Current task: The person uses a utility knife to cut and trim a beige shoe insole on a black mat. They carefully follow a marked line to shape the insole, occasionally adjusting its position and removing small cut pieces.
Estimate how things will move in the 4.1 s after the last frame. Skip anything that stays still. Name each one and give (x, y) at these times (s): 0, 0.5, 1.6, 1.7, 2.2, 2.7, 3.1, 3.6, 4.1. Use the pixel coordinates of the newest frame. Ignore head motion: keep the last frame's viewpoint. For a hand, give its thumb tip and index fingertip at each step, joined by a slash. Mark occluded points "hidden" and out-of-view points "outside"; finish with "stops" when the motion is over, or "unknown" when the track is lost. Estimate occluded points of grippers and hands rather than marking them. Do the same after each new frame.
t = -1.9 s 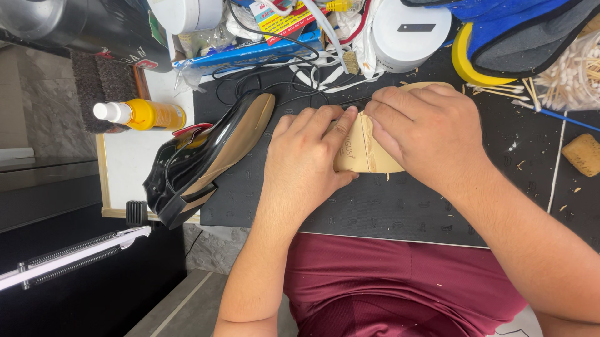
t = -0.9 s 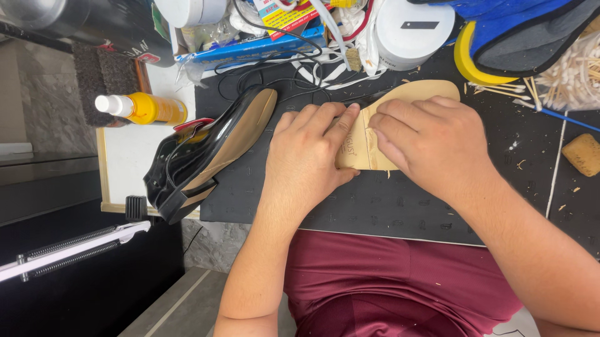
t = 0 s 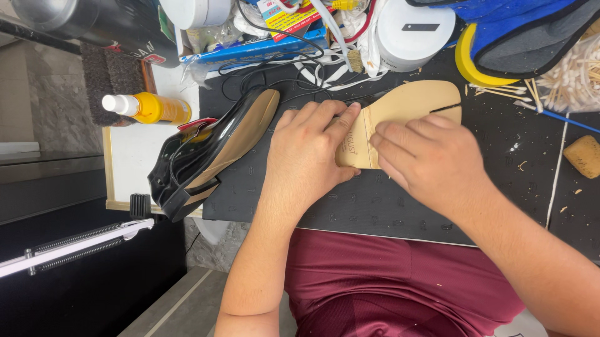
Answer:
left hand: (352, 175)/(357, 104) (351, 174)/(357, 104) (352, 176)/(359, 103) (351, 176)/(358, 104) (352, 174)/(358, 103) (363, 187)/(370, 152) (371, 174)/(372, 139) (364, 176)/(363, 122) (364, 175)/(353, 160)
right hand: (382, 158)/(377, 141) (382, 159)/(381, 146) (381, 154)/(377, 138) (381, 154)/(378, 141) (385, 166)/(378, 151) (414, 118)/(412, 108) (409, 120)/(405, 111) stops

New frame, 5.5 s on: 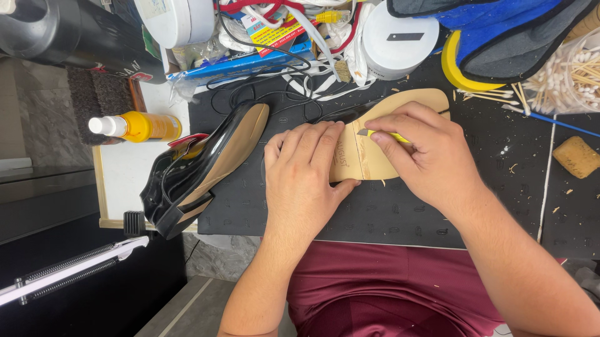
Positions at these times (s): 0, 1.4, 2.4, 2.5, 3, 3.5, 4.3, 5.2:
black shoe with beige split-toe sole: (356, 148) (357, 149) (358, 150) (357, 150) (360, 142) (360, 164) (319, 166) (362, 156)
yellow utility knife: (390, 136) (369, 148) (370, 151) (371, 151) (465, 186) (490, 181) stops
black-handled metal blade: hidden hidden hidden hidden hidden hidden (449, 135) (388, 146)
left hand: (355, 184)/(340, 123) (355, 187)/(338, 122) (354, 188)/(340, 123) (354, 188)/(339, 123) (359, 184)/(371, 159) (351, 199)/(356, 153) (314, 198)/(297, 168) (358, 189)/(361, 133)
right hand: (375, 136)/(370, 124) (376, 152)/(368, 141) (377, 154)/(369, 145) (379, 154)/(372, 145) (459, 187)/(459, 180) (464, 164)/(474, 145) (448, 146)/(456, 134) (392, 156)/(397, 147)

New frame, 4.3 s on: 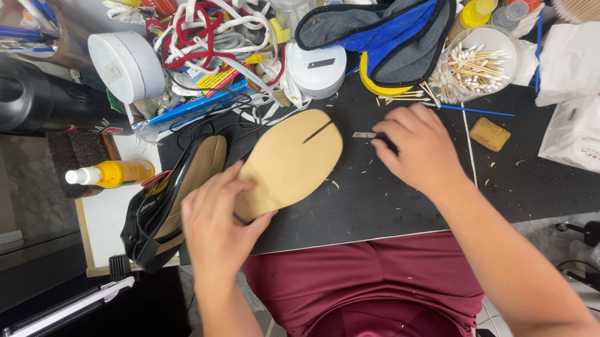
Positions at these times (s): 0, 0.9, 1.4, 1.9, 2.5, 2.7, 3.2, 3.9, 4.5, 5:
black shoe with beige split-toe sole: (267, 183) (301, 167) (297, 160) stops
black-handled metal blade: (377, 137) (322, 154) (307, 153) (303, 147) (302, 148) (304, 150) (306, 149) (306, 147) (303, 149) (305, 153)
left hand: (270, 213)/(245, 187) (308, 197)/(292, 147) (299, 190)/(272, 140) (301, 189)/(275, 137) stops
right hand: (379, 146)/(382, 135) (327, 162)/(330, 154) (315, 155)/(307, 145) (309, 150)/(301, 141) (310, 153)/(302, 145) (313, 155)/(303, 147) (313, 152)/(309, 144) (315, 148)/(305, 140) (312, 150)/(301, 143) (317, 156)/(304, 149)

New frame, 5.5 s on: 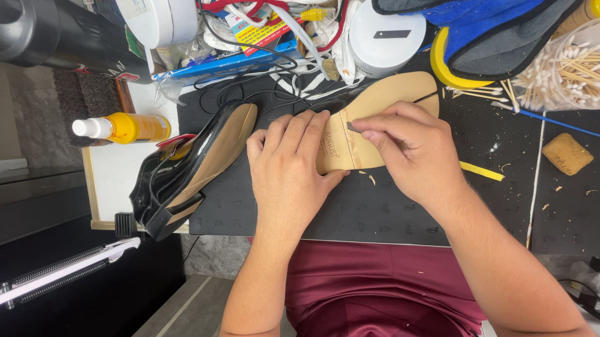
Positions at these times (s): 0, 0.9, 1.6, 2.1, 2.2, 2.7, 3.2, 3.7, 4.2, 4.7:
black-handled metal blade: (356, 128) (354, 132) (358, 134) (354, 137) (354, 140) (357, 143) (354, 137) (354, 144) (358, 153) (374, 133)
left hand: (342, 175)/(323, 112) (342, 175)/(324, 112) (341, 175)/(324, 110) (340, 176)/(324, 113) (340, 177)/(324, 114) (339, 176)/(323, 112) (341, 176)/(324, 113) (340, 177)/(325, 112) (342, 175)/(324, 113) (347, 179)/(358, 139)
right hand: (369, 132)/(356, 121) (366, 137)/(354, 126) (370, 139)/(358, 128) (366, 144)/(355, 133) (368, 147)/(356, 136) (372, 147)/(361, 135) (368, 142)/(356, 132) (369, 150)/(356, 138) (374, 160)/(359, 149) (384, 137)/(375, 123)

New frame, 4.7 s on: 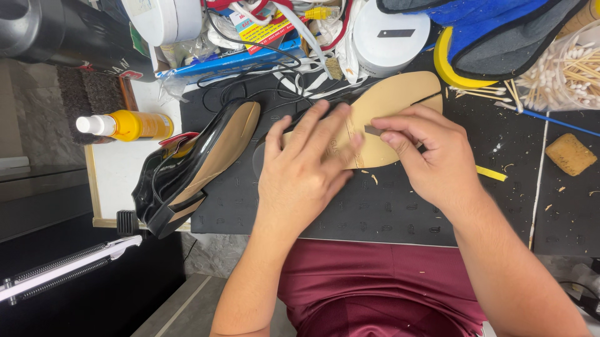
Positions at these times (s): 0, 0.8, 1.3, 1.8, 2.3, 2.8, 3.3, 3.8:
black-handled metal blade: (376, 131) (385, 114) (372, 118) (353, 125) (355, 137) (354, 127) (355, 139) (358, 139)
left hand: (349, 177)/(360, 138) (348, 137)/(348, 122) (350, 180)/(313, 118) (336, 173)/(315, 110) stops
right hand: (386, 135)/(377, 121) (392, 118)/(386, 108) (382, 120)/(377, 112) (365, 129)/(355, 117) (368, 141)/(357, 131) (365, 132)/(356, 120) (370, 145)/(359, 135) (372, 144)/(362, 134)

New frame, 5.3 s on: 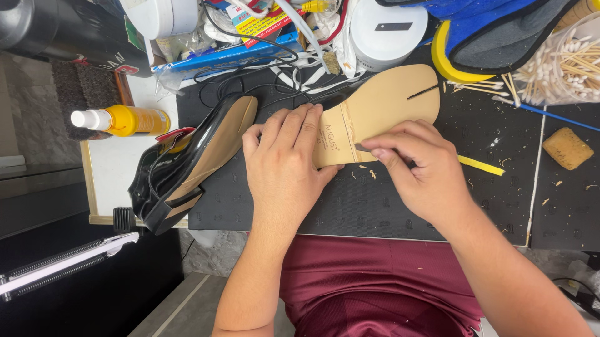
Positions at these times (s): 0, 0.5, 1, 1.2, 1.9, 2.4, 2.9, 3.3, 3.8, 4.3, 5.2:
black-handled metal blade: (364, 148) (359, 149) (363, 161) (364, 158) (360, 145) (360, 151) (360, 154) (363, 165) (367, 115) (349, 100) (351, 107)
right hand: (379, 153)/(369, 143) (373, 154)/(360, 144) (376, 166)/(364, 157) (378, 165)/(367, 154) (373, 153)/(361, 141) (374, 163)/(362, 148) (373, 166)/(362, 152) (379, 173)/(364, 161) (382, 118)/(372, 103) (367, 104)/(352, 93) (368, 116)/(351, 103)

